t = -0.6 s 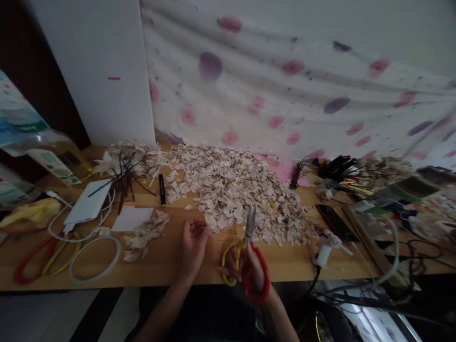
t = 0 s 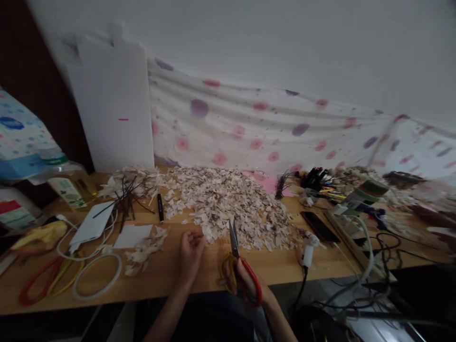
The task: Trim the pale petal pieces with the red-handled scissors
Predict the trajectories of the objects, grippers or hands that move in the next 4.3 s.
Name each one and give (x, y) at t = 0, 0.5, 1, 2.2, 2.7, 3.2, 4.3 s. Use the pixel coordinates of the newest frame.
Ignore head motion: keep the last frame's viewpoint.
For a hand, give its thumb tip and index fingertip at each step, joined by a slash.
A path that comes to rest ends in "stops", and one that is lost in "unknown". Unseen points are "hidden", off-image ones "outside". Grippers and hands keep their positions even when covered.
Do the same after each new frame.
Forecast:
red and yellow handled scissors: (237, 260) (249, 235) (246, 242) (249, 238) (248, 238) (247, 237) (245, 249)
pale petal piece: (207, 234) (211, 233) (222, 240) (226, 247) (225, 248) (224, 243) (224, 248)
left hand: (205, 235)/(197, 234) (208, 236)/(199, 235) (222, 243)/(216, 236) (228, 248)/(225, 251) (228, 247)/(223, 254) (226, 243)/(225, 252) (226, 248)/(226, 249)
right hand: (239, 258)/(229, 280) (236, 230)/(236, 242) (225, 241)/(232, 247) (230, 240)/(237, 246) (229, 240)/(236, 245) (229, 240)/(236, 246) (225, 248)/(235, 254)

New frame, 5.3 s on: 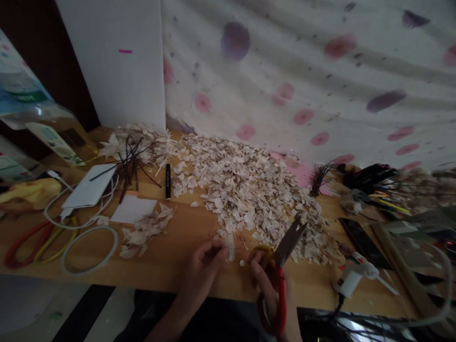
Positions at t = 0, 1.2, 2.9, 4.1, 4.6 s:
red and yellow handled scissors: (276, 266) (274, 243) hidden (278, 243) (272, 246)
pale petal piece: (230, 250) (271, 217) (288, 235) (259, 218) (261, 217)
left hand: (230, 248)/(227, 250) (270, 216)/(261, 221) (282, 225)/(285, 235) (255, 211)/(249, 216) (259, 214)/(257, 222)
right hand: (251, 261)/(250, 269) (271, 271)/(257, 232) unknown

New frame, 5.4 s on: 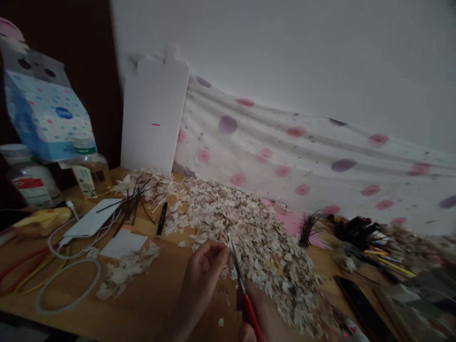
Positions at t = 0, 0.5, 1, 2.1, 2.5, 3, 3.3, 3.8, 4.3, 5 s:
red and yellow handled scissors: (244, 293) (243, 293) (247, 289) (240, 294) (241, 293) (262, 281) (278, 280) (290, 279) (285, 277) (272, 281)
pale petal piece: (231, 257) (231, 257) (226, 252) (225, 255) (224, 253) (223, 251) (245, 267) (254, 273) (251, 270) (239, 261)
left hand: (228, 248)/(228, 257) (227, 247)/(225, 255) (224, 243)/(222, 252) (222, 245)/(219, 254) (222, 246)/(218, 249) (223, 243)/(218, 247) (245, 261)/(235, 249) (252, 268)/(241, 249) (252, 274)/(247, 257) (236, 254)/(232, 260)
right hand: (242, 329)/(237, 307) (245, 331)/(239, 314) (248, 323)/(238, 308) (219, 339)/(221, 284) (230, 331)/(233, 304) (237, 285)/(248, 296) (245, 279)/(256, 285) (259, 270)/(267, 279) (259, 270)/(266, 277) (261, 289)/(254, 281)

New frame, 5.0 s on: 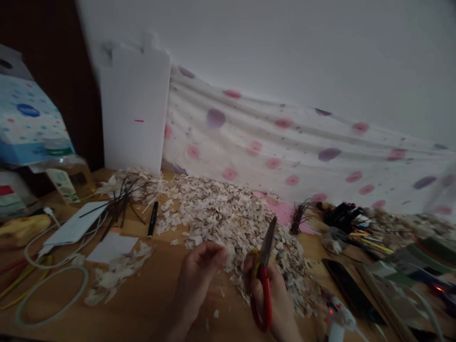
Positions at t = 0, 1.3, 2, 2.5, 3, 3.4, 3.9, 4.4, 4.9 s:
red and yellow handled scissors: (261, 271) (233, 280) (233, 282) (232, 282) (230, 282) (228, 279) (250, 273) (262, 277) (259, 280)
pale petal piece: (229, 255) (216, 242) (208, 241) (207, 244) (208, 248) (207, 242) (208, 250) (232, 265) (234, 272)
left hand: (227, 248)/(223, 254) (212, 242)/(212, 245) (205, 239)/(205, 246) (205, 239)/(205, 248) (206, 245)/(206, 252) (205, 242)/(205, 249) (208, 244)/(202, 250) (227, 262)/(226, 266) (232, 277)/(228, 279)
right hand: (250, 279)/(246, 272) (229, 309)/(223, 281) (215, 316)/(234, 301) unknown

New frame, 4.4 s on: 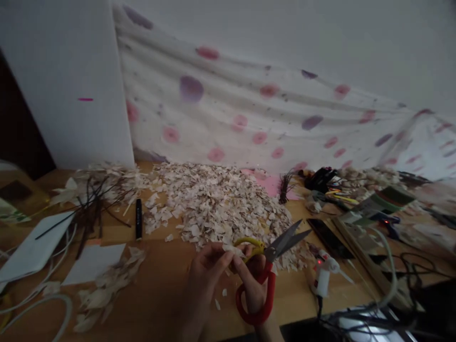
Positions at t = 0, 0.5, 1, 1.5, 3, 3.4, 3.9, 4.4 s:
red and yellow handled scissors: (267, 258) (264, 260) (249, 280) (244, 281) (262, 264) (261, 262) (230, 277) (232, 280)
pale petal piece: (236, 253) (238, 257) (227, 250) (228, 246) (235, 255) (232, 251) (219, 243) (217, 246)
left hand: (231, 252)/(229, 254) (237, 263)/(233, 264) (224, 245)/(220, 250) (228, 242)/(225, 250) (232, 250)/(229, 258) (230, 248)/(226, 254) (217, 237)/(213, 247) (216, 242)/(213, 248)
right hand: (236, 254)/(243, 257) (239, 258)/(246, 262) (236, 311)/(237, 278) (231, 302)/(229, 278) (235, 260)/(242, 271) (242, 258)/(243, 269) (201, 298)/(226, 277) (207, 300)/(232, 286)

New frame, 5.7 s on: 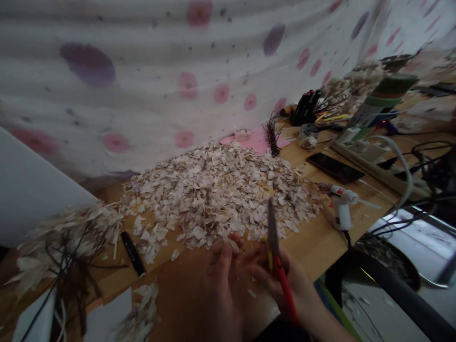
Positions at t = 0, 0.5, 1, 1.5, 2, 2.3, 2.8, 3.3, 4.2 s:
red and yellow handled scissors: (276, 261) (275, 239) (268, 260) (261, 281) (261, 279) (264, 280) (259, 277) (259, 273) (285, 240)
pale petal piece: (233, 246) (240, 256) (234, 252) (228, 250) (228, 248) (229, 255) (226, 251) (226, 248) (94, 336)
left hand: (229, 247)/(230, 247) (238, 252)/(252, 248) (231, 255)/(229, 257) (221, 256)/(219, 257) (224, 253)/(222, 255) (222, 253)/(220, 255) (219, 250)/(225, 256) (218, 246)/(224, 250) (87, 339)/(81, 334)
right hand: (246, 266)/(260, 268) (248, 256)/(255, 264) unknown

